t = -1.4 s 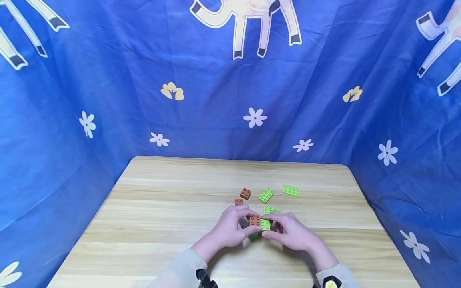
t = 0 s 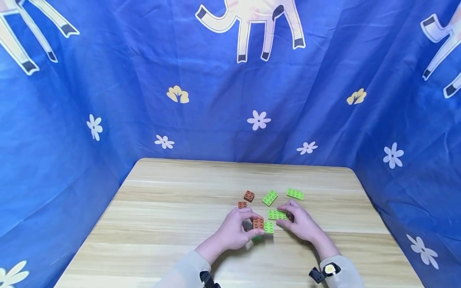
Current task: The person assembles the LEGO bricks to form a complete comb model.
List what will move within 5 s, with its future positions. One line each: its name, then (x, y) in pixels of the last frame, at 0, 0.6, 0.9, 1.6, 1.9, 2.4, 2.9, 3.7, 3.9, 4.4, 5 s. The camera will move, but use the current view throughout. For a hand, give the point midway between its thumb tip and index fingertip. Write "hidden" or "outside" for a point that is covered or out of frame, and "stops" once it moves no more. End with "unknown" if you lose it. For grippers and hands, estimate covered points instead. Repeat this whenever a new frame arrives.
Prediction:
lime green 2x4 LEGO plate: (277, 215) (278, 215) (278, 215) (279, 208) (278, 209) (276, 210) (271, 214) (265, 221) stops
right hand: (265, 216) (265, 216) (265, 216) (265, 208) (264, 209) (263, 210) (257, 214) (250, 223) stops

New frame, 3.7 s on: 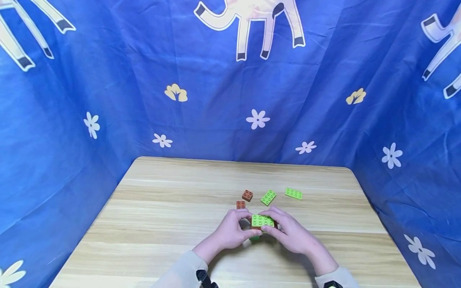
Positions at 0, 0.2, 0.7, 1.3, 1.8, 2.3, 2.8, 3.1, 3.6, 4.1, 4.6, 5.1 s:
left hand: (249, 230) (249, 230) (249, 230) (247, 223) (248, 224) (248, 225) (248, 225) (248, 225) (246, 225) (247, 224) (237, 221) (231, 207)

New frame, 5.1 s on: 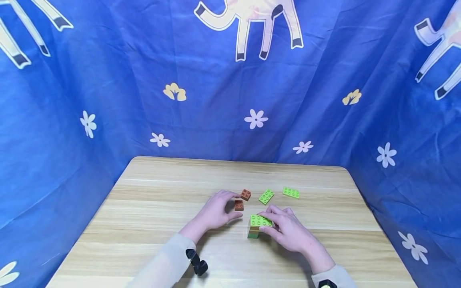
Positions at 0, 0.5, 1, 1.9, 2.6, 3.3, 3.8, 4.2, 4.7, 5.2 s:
brown 2x2 LEGO brick: (238, 206) (239, 205) (238, 204) (247, 206) (254, 214) (255, 217) stops
left hand: (229, 206) (230, 205) (229, 204) (240, 207) (248, 216) (249, 220) stops

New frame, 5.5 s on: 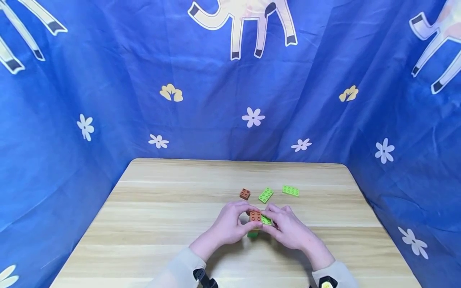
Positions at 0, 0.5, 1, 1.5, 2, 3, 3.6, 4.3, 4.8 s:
lime green 2x4 LEGO plate: (291, 190) (291, 190) (291, 190) (291, 190) (290, 190) (291, 190) (291, 190) (281, 187) (270, 195)
right hand: (245, 221) (250, 222) (261, 213) (274, 197) (278, 191) (280, 190) (280, 190) (270, 187) (259, 197)

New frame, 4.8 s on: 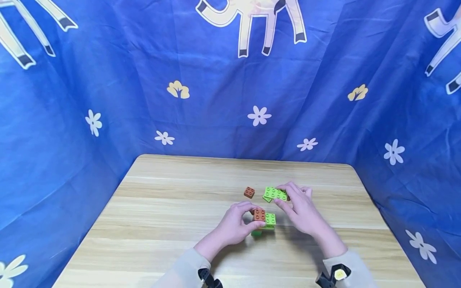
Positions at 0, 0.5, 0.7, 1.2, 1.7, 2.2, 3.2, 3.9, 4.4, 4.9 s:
lime green 2x4 LEGO plate: (275, 194) (268, 208) (267, 210) stops
right hand: (264, 195) (255, 209) (253, 211) (253, 214) stops

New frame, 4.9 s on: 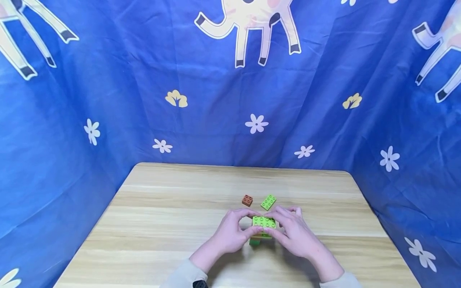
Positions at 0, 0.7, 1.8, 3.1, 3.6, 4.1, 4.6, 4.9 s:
brown 2x2 LEGO brick: (247, 201) (247, 201) (247, 200) (244, 199) (244, 198) (251, 205) (257, 214) (258, 216)
left hand: (252, 223) (250, 222) (235, 198) (235, 200) (236, 199) (244, 206) (250, 217) (251, 218)

